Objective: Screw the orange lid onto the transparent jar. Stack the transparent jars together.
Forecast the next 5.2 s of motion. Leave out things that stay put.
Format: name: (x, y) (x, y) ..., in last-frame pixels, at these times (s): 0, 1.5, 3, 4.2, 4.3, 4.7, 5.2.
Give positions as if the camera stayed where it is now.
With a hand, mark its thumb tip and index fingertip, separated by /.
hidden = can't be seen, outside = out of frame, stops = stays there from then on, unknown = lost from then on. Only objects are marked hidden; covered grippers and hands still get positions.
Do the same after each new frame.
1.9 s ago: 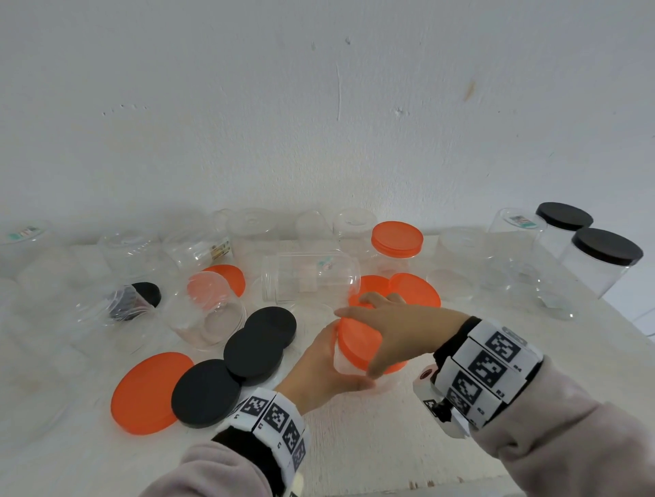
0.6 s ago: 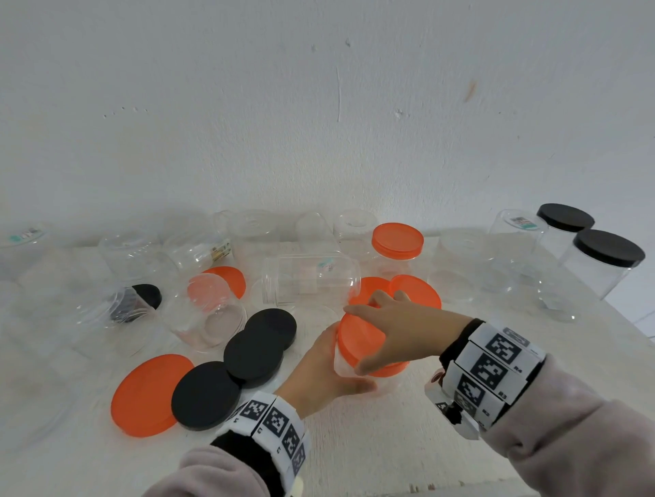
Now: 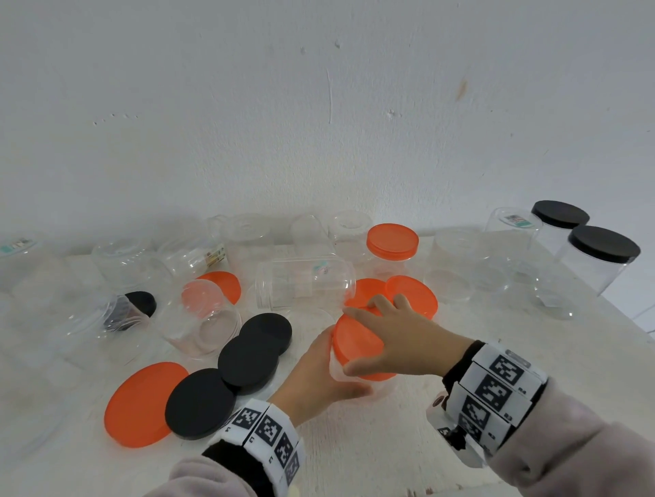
orange lid: (363, 346) (410, 207) (395, 246) stops
short transparent jar: (355, 379) (409, 239) (392, 270) stops
wide transparent jar: (453, 265) (453, 265) (464, 281) (428, 311) (424, 313) (431, 292) (402, 294)
clear round lid: hidden hidden hidden (313, 329) (312, 330) (340, 329) (310, 270)
left hand: (378, 388)/(353, 322) (440, 234)/(392, 169) (418, 231)/(403, 206) (327, 352)/(309, 310) (327, 355)/(310, 310) (351, 356)/(336, 307) (320, 267)/(308, 259)
right hand: (342, 368)/(341, 305) (436, 262)/(453, 242) (444, 277)/(456, 246) (449, 312)/(451, 305) (453, 312)/(448, 309) (460, 287)/(454, 299) (425, 304)/(407, 309)

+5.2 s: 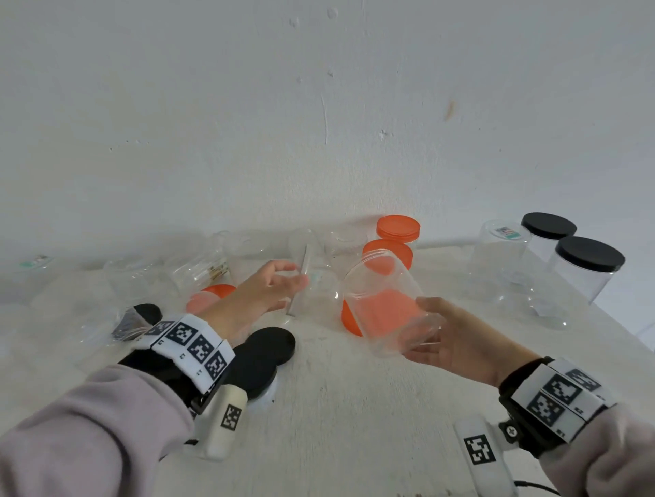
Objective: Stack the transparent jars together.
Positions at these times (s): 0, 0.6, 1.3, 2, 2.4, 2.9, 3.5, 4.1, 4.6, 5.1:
wide transparent jar: (391, 303) (331, 345) (339, 358) (333, 367) (332, 375) stops
clear round lid: (304, 281) (303, 299) (336, 328) (333, 332) stops
left hand: (312, 277)/(302, 270) (310, 306)/(297, 274) (349, 359)/(336, 289) (336, 381)/(303, 298) (339, 382)/(323, 315) stops
right hand: (410, 312)/(397, 318) (343, 390)/(355, 338) (338, 390)/(341, 312) (340, 371)/(328, 285) (336, 371)/(300, 309) (329, 377)/(297, 309) (318, 369)/(300, 312) (306, 363)/(307, 310) (304, 358)/(302, 308) (317, 368)/(300, 308)

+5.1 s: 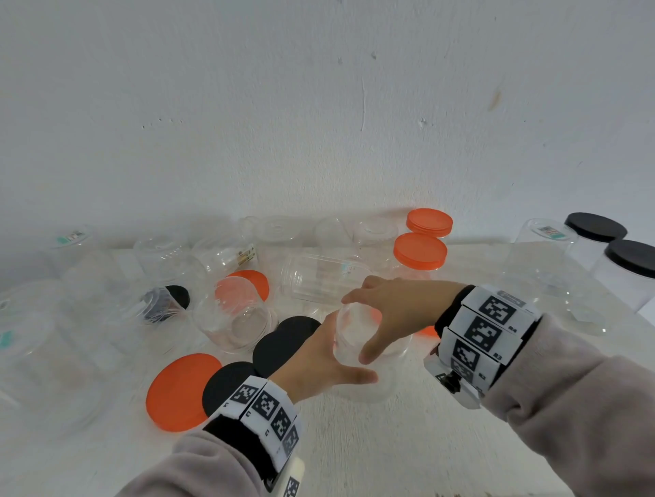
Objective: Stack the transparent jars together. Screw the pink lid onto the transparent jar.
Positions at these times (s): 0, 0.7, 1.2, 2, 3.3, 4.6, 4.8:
wide transparent jar: (366, 368) (365, 371) (368, 370) (360, 379) (352, 359) (350, 298) (350, 298)
clear round lid: (372, 331) (370, 335) (370, 336) (364, 347) (354, 334) (351, 270) (351, 270)
tall transparent jar: (325, 280) (325, 280) (325, 280) (325, 280) (364, 262) (434, 283) (427, 286)
left hand: (379, 375)/(355, 307) (382, 377)/(357, 306) (388, 378)/(362, 305) (373, 400)/(355, 323) (363, 381)/(335, 312) (251, 332)/(243, 274) (247, 335)/(240, 273)
right hand: (359, 362)/(338, 299) (350, 364)/(337, 298) (346, 360)/(338, 296) (349, 287)/(349, 259) (379, 284)/(389, 265) (469, 281)/(417, 287) (457, 280)/(411, 289)

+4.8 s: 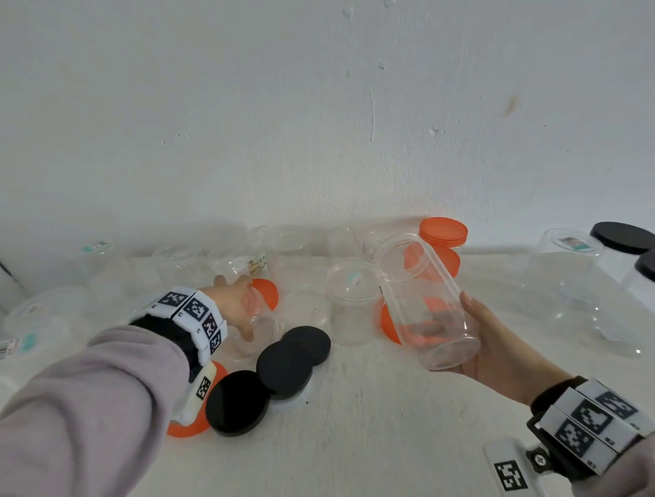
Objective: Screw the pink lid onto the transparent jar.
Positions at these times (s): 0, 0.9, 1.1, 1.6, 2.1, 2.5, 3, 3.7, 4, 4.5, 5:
tall transparent jar: (426, 301) (421, 306) (422, 310) (428, 306) (429, 321) (412, 343) (391, 345) (392, 372) (390, 375) (376, 375) (376, 375)
pink lid: (256, 335) (256, 335) (256, 335) (265, 333) (264, 331) (282, 297) (321, 281) (401, 316) (398, 324) (383, 322) (383, 327)
round transparent jar: (249, 321) (238, 306) (237, 304) hidden hidden hidden hidden (221, 298) stops
left hand: (251, 344)/(248, 282) (247, 320)/(245, 272) (244, 321)/(261, 273) (255, 347)/(279, 315) (256, 346)/(282, 302) (287, 325)/(286, 275) (335, 304)/(323, 249) (413, 336)/(400, 274) (409, 355)/(387, 266) (398, 379)/(381, 309) (401, 377)/(378, 303)
right hand: (460, 295)/(415, 302) (445, 323)/(415, 312) (438, 330)/(413, 312) (449, 304)/(418, 307) (438, 330)/(420, 318) (415, 377)/(412, 323) (382, 396)/(404, 318) (382, 387)/(401, 301) (391, 392)/(400, 299) (374, 349)/(360, 282) (395, 360)/(348, 294)

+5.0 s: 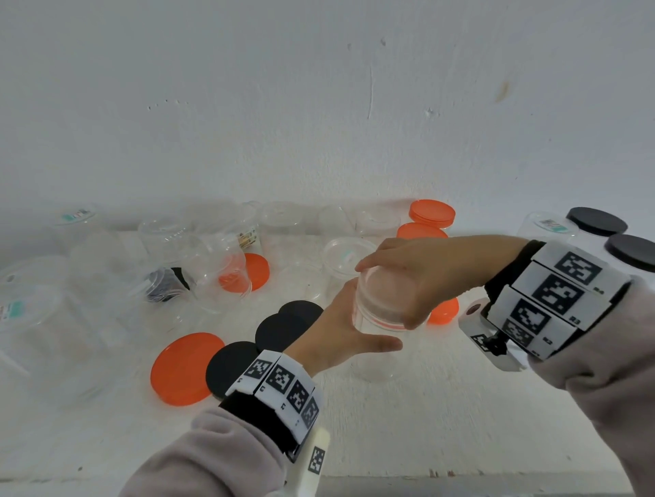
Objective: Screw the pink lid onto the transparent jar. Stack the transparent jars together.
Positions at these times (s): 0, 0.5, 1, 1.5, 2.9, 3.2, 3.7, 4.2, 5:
tall transparent jar: (382, 338) (382, 338) (382, 337) (383, 337) (380, 340) (379, 333) (375, 329) (352, 319) (311, 301)
pink lid: (391, 293) (391, 293) (391, 291) (391, 292) (389, 292) (390, 283) (395, 276) (397, 263) (339, 233)
large transparent jar: (283, 232) (283, 232) (283, 232) (283, 232) (283, 232) (283, 232) (283, 232) (286, 227) (272, 171)
left hand: (401, 342)/(378, 275) (400, 341)/(379, 276) (401, 342)/(382, 275) (401, 340)/(379, 273) (404, 339)/(386, 275) (382, 328)/(379, 269) (306, 212)/(295, 194) (305, 220)/(279, 207) (284, 161)/(246, 129)
right hand: (398, 325)/(351, 265) (368, 326)/(362, 257) (372, 316)/(360, 262) (376, 321)/(356, 263) (364, 312)/(357, 258) (362, 308)/(363, 252) (361, 318)/(359, 256) (367, 316)/(359, 255) (320, 298)/(312, 214)

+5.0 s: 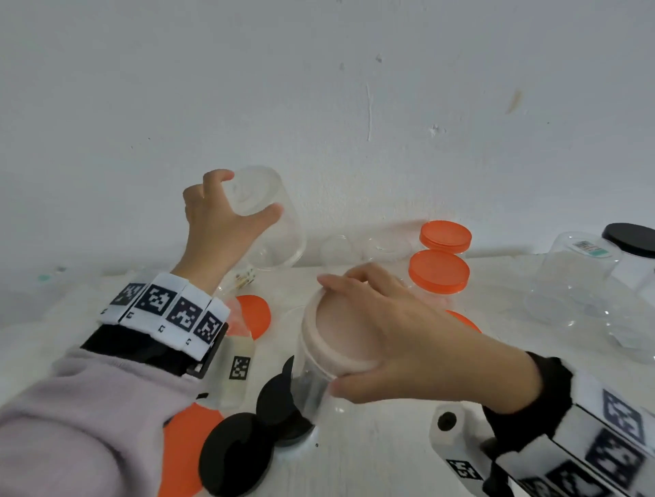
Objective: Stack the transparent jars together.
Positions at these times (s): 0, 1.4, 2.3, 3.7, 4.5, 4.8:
tall transparent jar: (317, 381) hidden (286, 265) stops
pink lid: (348, 328) (271, 230) (282, 229) stops
large transparent jar: (263, 217) (144, 295) (174, 309) (196, 322) (316, 350) (377, 369)
clear round lid: hidden hidden hidden (297, 342) (415, 389) (480, 368)
left hand: (277, 204)/(232, 169) (36, 281)/(38, 269) (76, 325)/(104, 297) (153, 360)/(151, 344) (311, 418)/(290, 369) (385, 436)/(344, 382)
right hand: (328, 387)/(311, 277) (264, 256)/(267, 232) (273, 356)/(295, 319) (272, 368)/(286, 310) (413, 442)/(378, 335) (481, 412)/(436, 321)

